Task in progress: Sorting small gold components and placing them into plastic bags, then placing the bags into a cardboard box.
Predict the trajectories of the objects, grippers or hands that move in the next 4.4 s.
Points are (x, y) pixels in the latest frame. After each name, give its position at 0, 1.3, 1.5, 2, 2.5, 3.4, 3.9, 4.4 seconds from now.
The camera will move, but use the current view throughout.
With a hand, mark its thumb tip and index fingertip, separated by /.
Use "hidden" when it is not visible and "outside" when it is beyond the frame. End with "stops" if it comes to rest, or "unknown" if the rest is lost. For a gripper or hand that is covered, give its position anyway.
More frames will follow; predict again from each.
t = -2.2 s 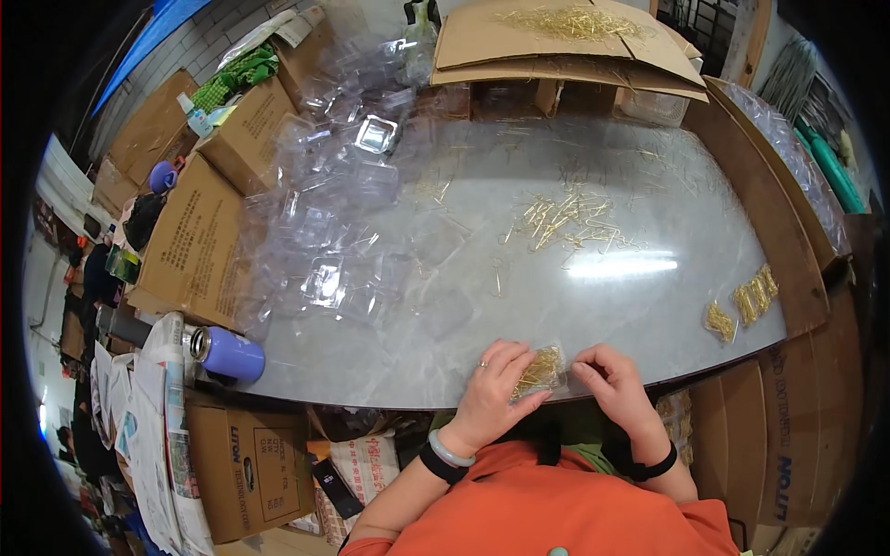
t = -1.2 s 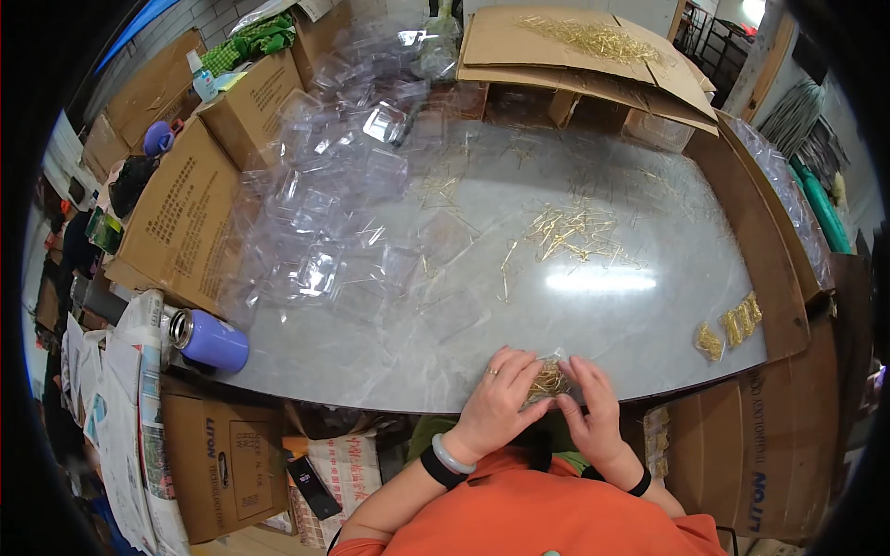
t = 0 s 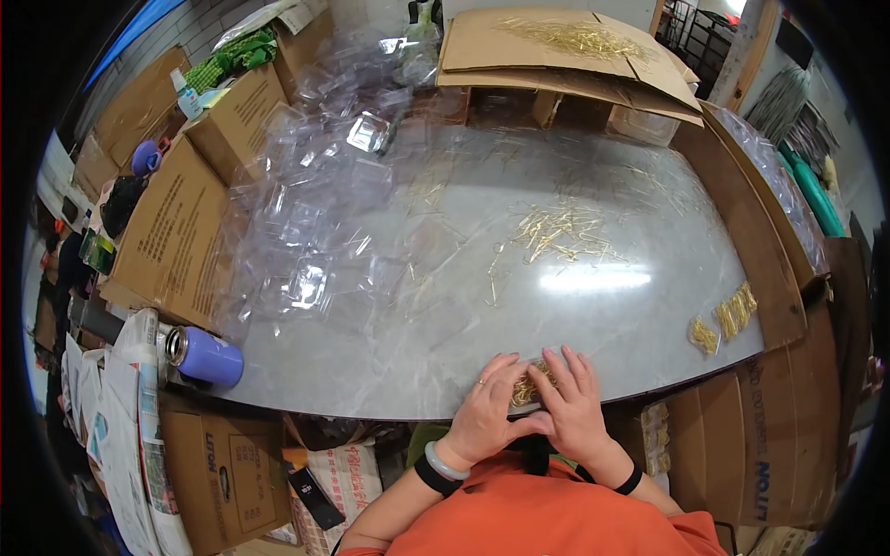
clear plastic pack of gold pins: (527, 386) (544, 385) (541, 386) (551, 383) (533, 380) (520, 365) (545, 331) (545, 331)
small bunch of gold pins: hidden hidden hidden hidden (522, 247) (543, 319) (559, 336) (554, 337)
left hand: (547, 422)/(524, 361) (529, 393)/(522, 363) (525, 395)/(512, 358) (543, 414)/(536, 359) (522, 412)/(524, 366) (474, 395)/(469, 345) (477, 411)/(473, 388) (515, 395)/(505, 362)
right hand: (531, 410)/(535, 371) (538, 404)/(542, 364) (533, 401)/(533, 364) (547, 407)/(552, 342) (504, 286)/(498, 250) (533, 367)/(527, 337) (551, 365)/(558, 338) (574, 364)/(575, 335)

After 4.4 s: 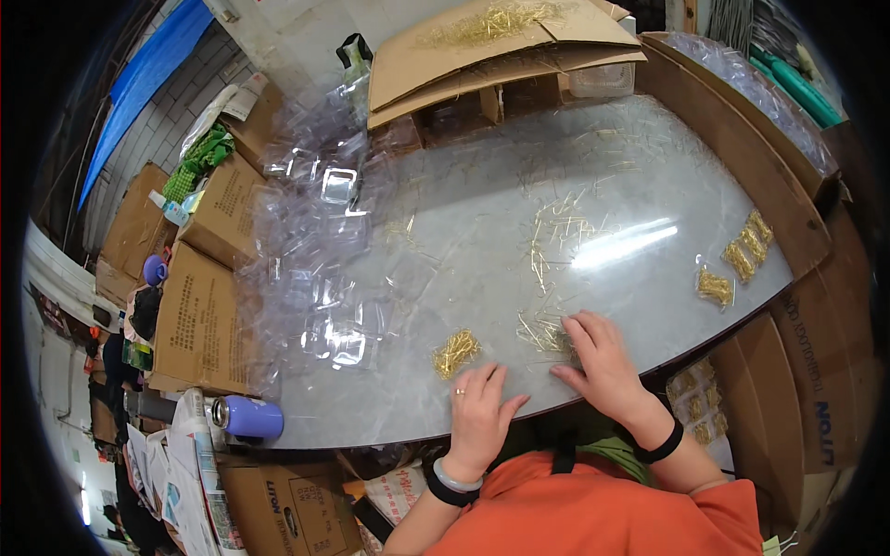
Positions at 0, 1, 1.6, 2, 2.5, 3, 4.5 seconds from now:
small bunch of gold pins: (545, 332) (539, 370) (544, 371) (533, 368) (512, 384) (512, 371) (547, 368)
left hand: (520, 397)/(501, 368) (540, 395)/(532, 346) (537, 389)/(534, 347) (529, 383)/(520, 344) (485, 411)/(473, 388) (496, 392)/(487, 357) (537, 391)/(536, 355)
right hand: (574, 354)/(565, 326) (555, 368)/(552, 335) (546, 397)/(539, 338) (550, 383)/(543, 350) (534, 394)/(517, 368) (534, 392)/(520, 367) (578, 373)/(573, 345)

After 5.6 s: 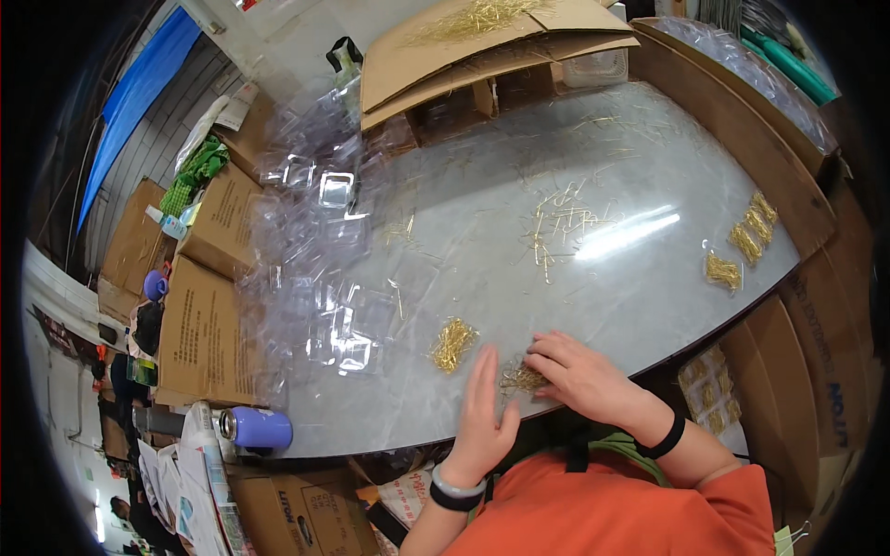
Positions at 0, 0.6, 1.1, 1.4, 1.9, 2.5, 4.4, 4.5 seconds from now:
clear plastic pack of gold pins: (452, 345) (452, 345) (452, 345) (452, 345) (452, 345) (452, 345) (494, 348) (500, 345)
small bunch of gold pins: (521, 375) (516, 386) (534, 372) (548, 367) (543, 368) (538, 370) stops
left hand: (515, 403)/(494, 349) (505, 405)/(496, 372) (513, 385)/(516, 355) (541, 391)/(532, 345) (536, 390)/(532, 358) (529, 386)/(528, 344) (472, 373)/(480, 374) (481, 367)/(490, 369)
right hand: (539, 398)/(525, 354) (551, 393)/(527, 375) (550, 388)/(536, 355) (564, 391)/(559, 342) (566, 374)/(552, 336) (554, 374)/(531, 339) (556, 378)/(545, 361) (556, 379)/(545, 361)

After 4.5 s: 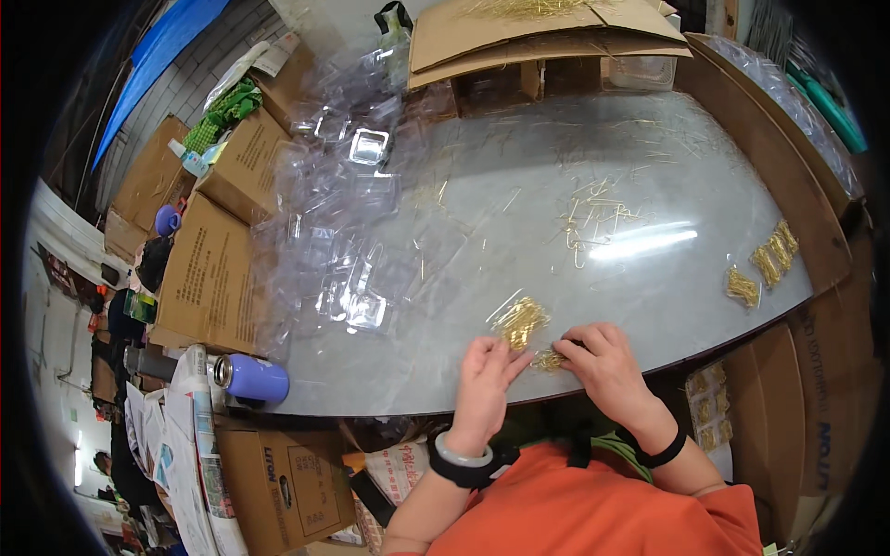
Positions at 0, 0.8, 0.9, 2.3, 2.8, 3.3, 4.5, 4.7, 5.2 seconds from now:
clear plastic pack of gold pins: (520, 322) (540, 429) (545, 427) (538, 356) (543, 353) (544, 352) (521, 349) stops
left hand: (497, 343)/(504, 346) (509, 432)/(514, 438) (513, 430)/(519, 434) (534, 370)/(518, 337) (535, 370)/(525, 337) (542, 372)/(532, 339) (504, 364)/(498, 339) (508, 362)/(504, 337) (508, 356)/(508, 337)
right hand: (569, 365)/(562, 345) (576, 362)/(559, 344) (572, 376)/(554, 360) (569, 371)/(573, 329) (568, 359)/(566, 336) (557, 373)/(567, 330) (531, 347)/(528, 322) (528, 352)/(527, 324) (540, 334)/(534, 297)

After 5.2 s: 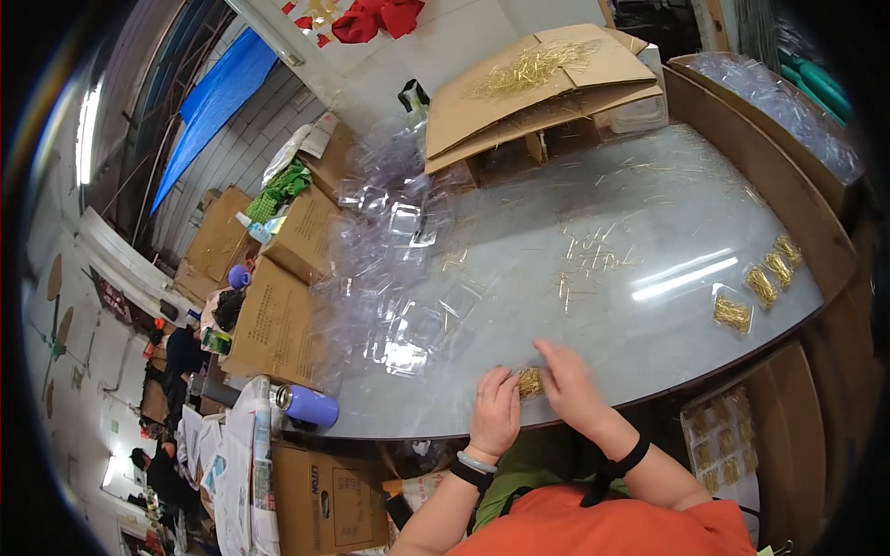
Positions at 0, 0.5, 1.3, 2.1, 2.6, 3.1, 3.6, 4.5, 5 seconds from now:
clear plastic pack of gold pins: (528, 382) (539, 385) (560, 386) (562, 381) (560, 384) (555, 393) (558, 388) (576, 372) (577, 377)
left hand: (516, 391)/(516, 375) (529, 392)/(527, 374) (547, 409)/(529, 379) (567, 404)/(549, 370) (562, 405)/(544, 370) (561, 409)/(535, 366) (555, 409)/(533, 359) (561, 410)/(545, 373) (580, 400)/(562, 362)
right hand: (542, 373)/(535, 342) (552, 371)/(541, 341) (591, 382)/(592, 367) (582, 380)/(573, 355) (575, 393)/(575, 364) (561, 387)/(563, 373) (556, 421)/(557, 375) (574, 391)/(585, 354) (574, 398)/(587, 356)

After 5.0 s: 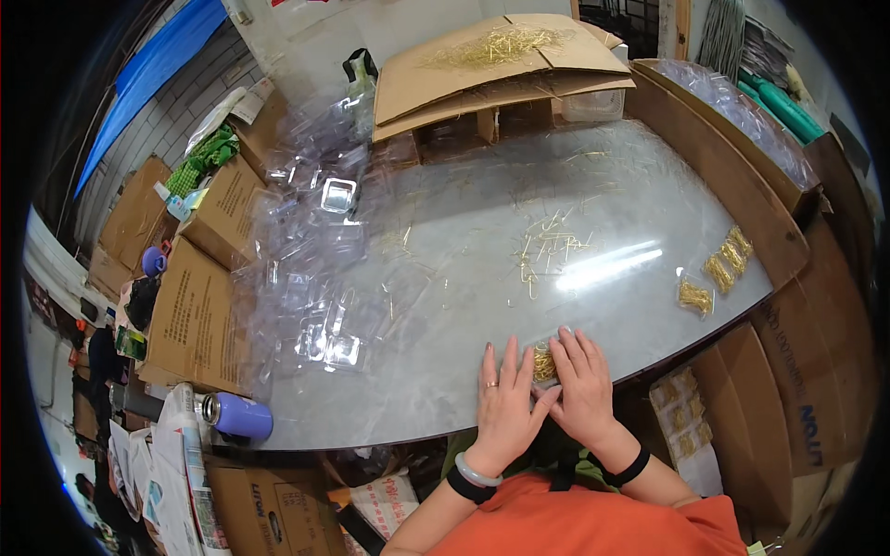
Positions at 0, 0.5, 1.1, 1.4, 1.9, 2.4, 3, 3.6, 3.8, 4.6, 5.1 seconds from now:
clear plastic pack of gold pins: (544, 364) (552, 361) (554, 365) (558, 363) (565, 366) (550, 370) (544, 374) (559, 368) (567, 364) (568, 361) (668, 344)
left hand: (550, 388)/(527, 349) (557, 401)/(530, 354) (542, 383)/(534, 347) (544, 381)/(535, 341) (549, 387)/(550, 356) (541, 396)/(515, 331) (541, 404)/(516, 333) (554, 411)/(538, 346) (559, 399)/(540, 345) (557, 384)/(548, 346) (559, 389)/(542, 339)
right hand: (541, 386)/(554, 341) (546, 385)/(567, 340) (558, 389)/(567, 343) (560, 387)/(577, 339) (567, 387)/(576, 346) (544, 392)/(564, 344) (545, 376)/(552, 345) (557, 375)/(569, 336) (589, 365)/(593, 329) (587, 341)/(589, 320) (693, 344)/(704, 330)

